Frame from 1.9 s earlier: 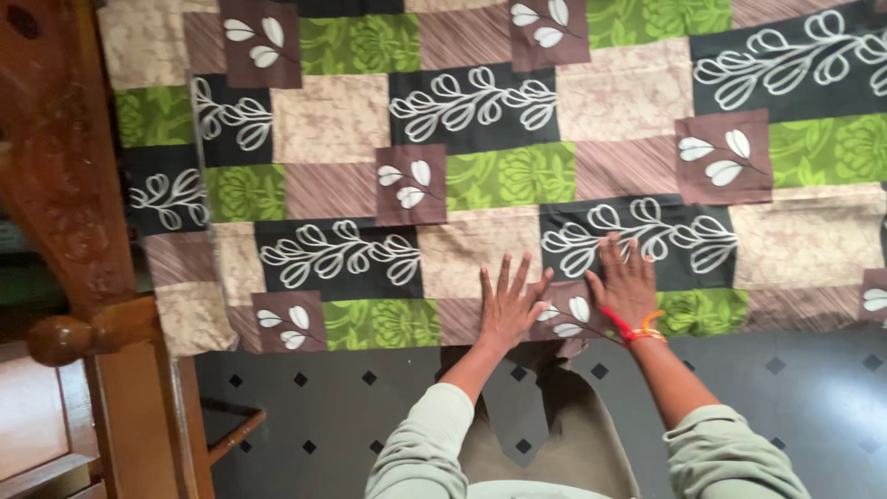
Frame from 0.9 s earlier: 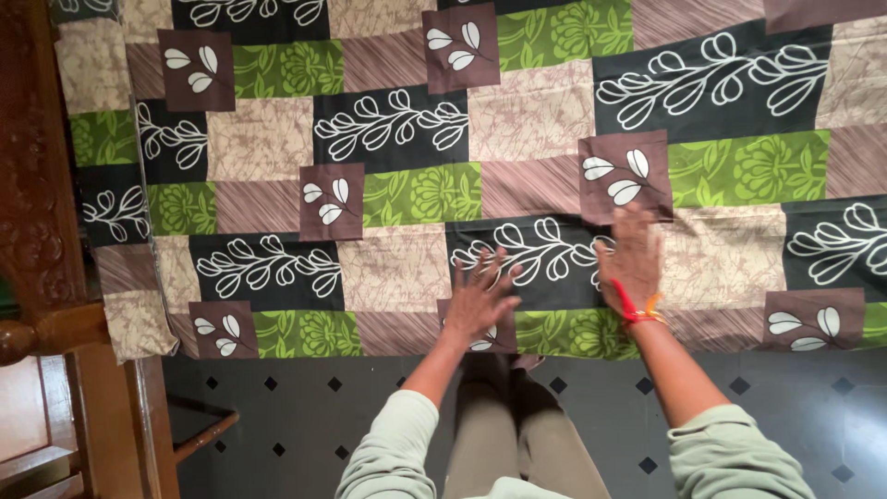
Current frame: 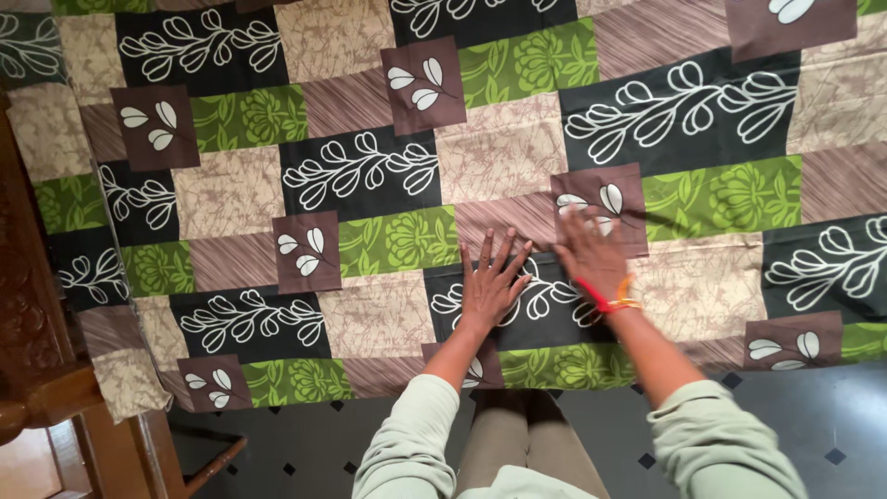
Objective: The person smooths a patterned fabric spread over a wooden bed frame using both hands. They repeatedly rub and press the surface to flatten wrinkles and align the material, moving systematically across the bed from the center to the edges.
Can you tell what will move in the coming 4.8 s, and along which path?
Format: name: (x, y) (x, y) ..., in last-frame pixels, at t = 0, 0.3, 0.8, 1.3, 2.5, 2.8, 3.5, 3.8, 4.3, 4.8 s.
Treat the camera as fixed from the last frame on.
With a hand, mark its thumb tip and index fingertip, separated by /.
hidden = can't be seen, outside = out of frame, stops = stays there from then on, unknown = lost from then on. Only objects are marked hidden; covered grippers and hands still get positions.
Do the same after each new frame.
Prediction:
patterned patchwork bedsheet: (464, 191) (472, 192) (488, 201) (486, 210) (506, 224) (508, 230) (488, 229) (475, 225) (478, 217) (494, 216)
left hand: (530, 276)/(530, 241) (523, 279)/(514, 241) (582, 274)/(575, 236) (592, 283)/(586, 247) (619, 331)/(620, 300) (555, 321)/(555, 289) (535, 279)/(542, 243) (455, 194)/(428, 164) (446, 180)/(410, 153) (507, 250)/(505, 215)
right hand: (558, 247)/(568, 211) (670, 234)/(708, 203) (641, 257)/(667, 219) (628, 242)/(645, 204) (694, 302)/(723, 274) (607, 309)/(614, 278) (576, 269)/(576, 235) (646, 180)/(674, 143) (623, 162)/(653, 119) (562, 245)/(572, 210)

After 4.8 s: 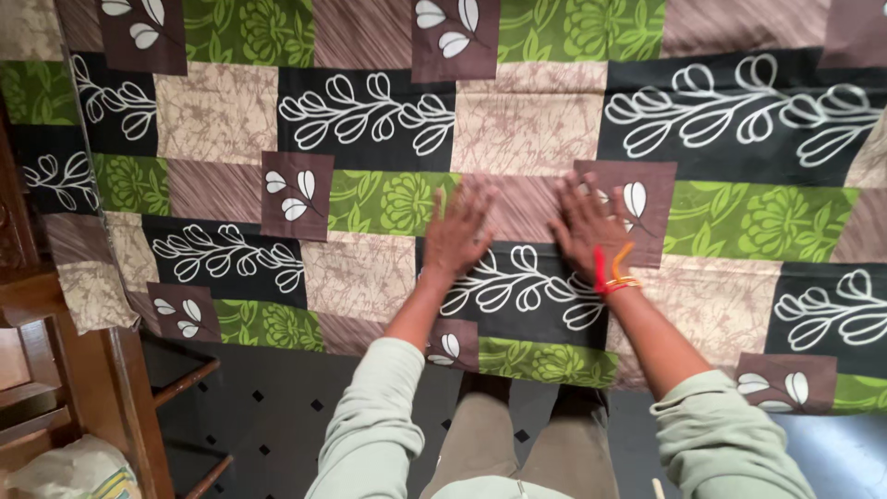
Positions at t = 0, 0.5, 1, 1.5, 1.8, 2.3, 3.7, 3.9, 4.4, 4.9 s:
patterned patchwork bedsheet: (478, 189) (477, 180) (490, 179) (483, 166) (480, 160) (481, 152) (440, 156) (439, 159) (419, 170) (421, 182)
left hand: (493, 228)/(490, 188) (417, 192)/(398, 156) (479, 247)/(473, 209) (371, 208)/(335, 181) (492, 232)/(490, 194) (464, 194)/(447, 150) (363, 188)/(331, 154) (336, 196)/(305, 163) (321, 192)/(306, 159) (319, 220)/(300, 180)
right hand: (555, 224)/(566, 183) (708, 217)/(754, 181) (557, 252)/(575, 214) (714, 232)/(769, 210) (560, 230)/(581, 190) (684, 242)/(731, 207) (561, 219)/(589, 184) (562, 228)/(599, 198) (482, 231)/(497, 195) (424, 247)/(431, 212)

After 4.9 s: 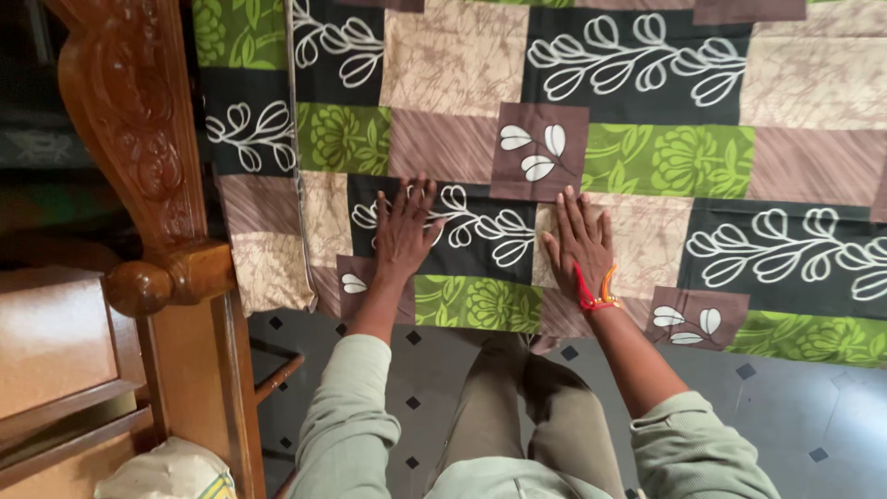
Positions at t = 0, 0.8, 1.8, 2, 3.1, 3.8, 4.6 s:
patterned patchwork bedsheet: (561, 169) (540, 158) (489, 163) (482, 170) (471, 176) (455, 176) (469, 209)
left hand: (442, 219)/(425, 178) (398, 220)/(366, 187) (365, 202)/(331, 167) (352, 191)/(324, 150) (311, 239)/(278, 211) (324, 272)/(300, 243) (244, 309)/(247, 314)
right hand: (558, 236)/(569, 199) (580, 236)/(605, 196) (518, 213)/(544, 174) (529, 213)/(555, 175) (460, 247)/(478, 214) (387, 255)/(384, 218) (439, 275)/(448, 238)

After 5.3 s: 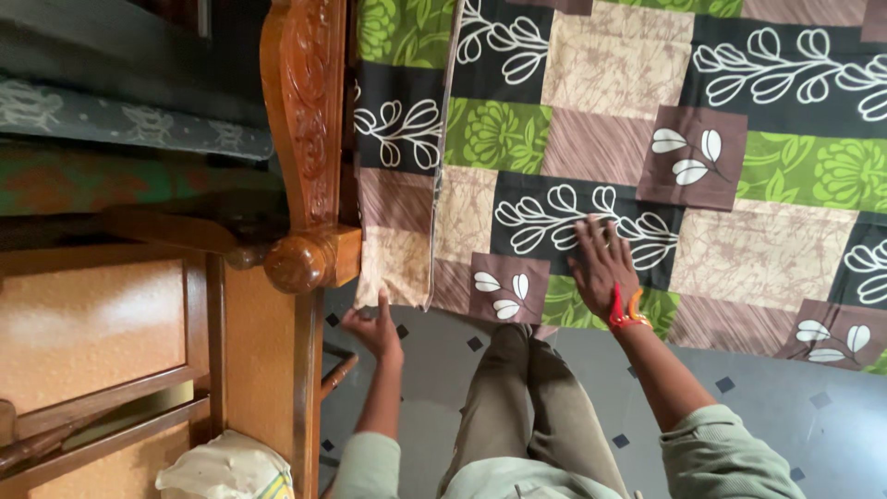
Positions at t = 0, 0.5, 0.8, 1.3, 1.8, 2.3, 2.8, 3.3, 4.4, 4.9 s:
patterned patchwork bedsheet: (631, 172) (640, 178) (648, 172) (651, 163) (651, 124) (637, 147) (662, 127) (643, 124) (694, 39) (674, 23)
left hand: (386, 293)/(363, 303) (445, 244)/(407, 213) (492, 256)/(453, 216) (505, 263)/(484, 221) (479, 293)/(481, 255) (517, 286)/(510, 240) (538, 196)/(537, 147) (507, 158)/(490, 107) (507, 212)/(508, 155) (452, 164)/(454, 118)
right hand: (571, 258)/(584, 219) (623, 256)/(641, 220) (658, 261)/(683, 228) (645, 271)/(669, 241) (631, 274)/(658, 247) (533, 265)/(548, 232) (560, 184)/(584, 149) (622, 161)/(653, 140) (541, 213)/(575, 194) (476, 260)/(490, 226)

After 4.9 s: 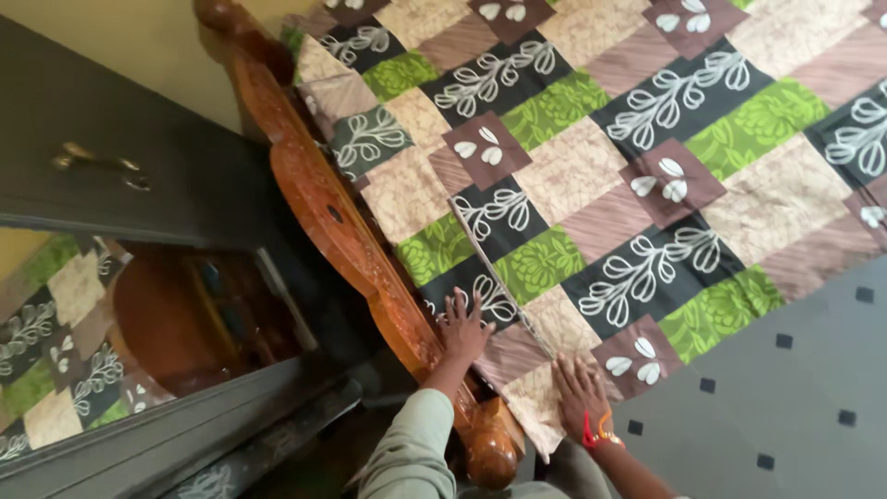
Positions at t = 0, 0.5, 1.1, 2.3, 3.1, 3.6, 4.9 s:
patterned patchwork bedsheet: (596, 166) (581, 182) (581, 175) (574, 167) (568, 170) (582, 172) (551, 137)
left hand: (495, 326)/(479, 292) (476, 333)/(488, 303) (476, 359)/(505, 341) (402, 199)/(397, 171) (372, 220)/(395, 203) (382, 209)/(398, 193) (360, 204)/(382, 174)
right hand: (560, 398)/(554, 362) (543, 419)/(535, 382) (510, 397)/(503, 371) (484, 382)/(498, 347) (457, 365)/(465, 343) (456, 348)/(457, 320) (416, 273)/(424, 264)

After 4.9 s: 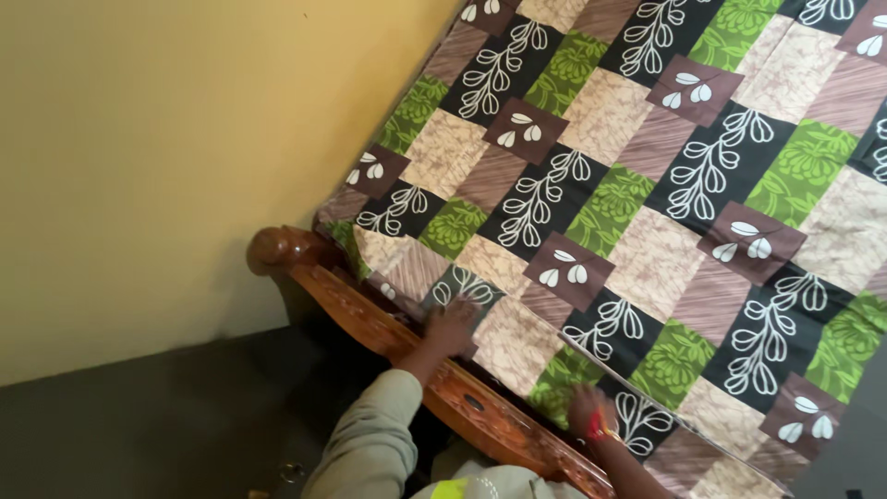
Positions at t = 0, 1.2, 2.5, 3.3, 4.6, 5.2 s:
patterned patchwork bedsheet: (638, 215) (637, 201) (618, 233) (605, 241) (595, 235) (578, 249)
left hand: (471, 345)/(477, 305) (440, 315)/(442, 287) (367, 253)/(337, 226) (356, 213)/(338, 187) (383, 277)/(400, 255) (414, 286)/(423, 259)
right hand: (567, 394)/(568, 381) (541, 384)/(532, 347) (498, 369)/(506, 357) (492, 373)/(497, 361) (451, 343)/(456, 312) (467, 329)/(470, 306)

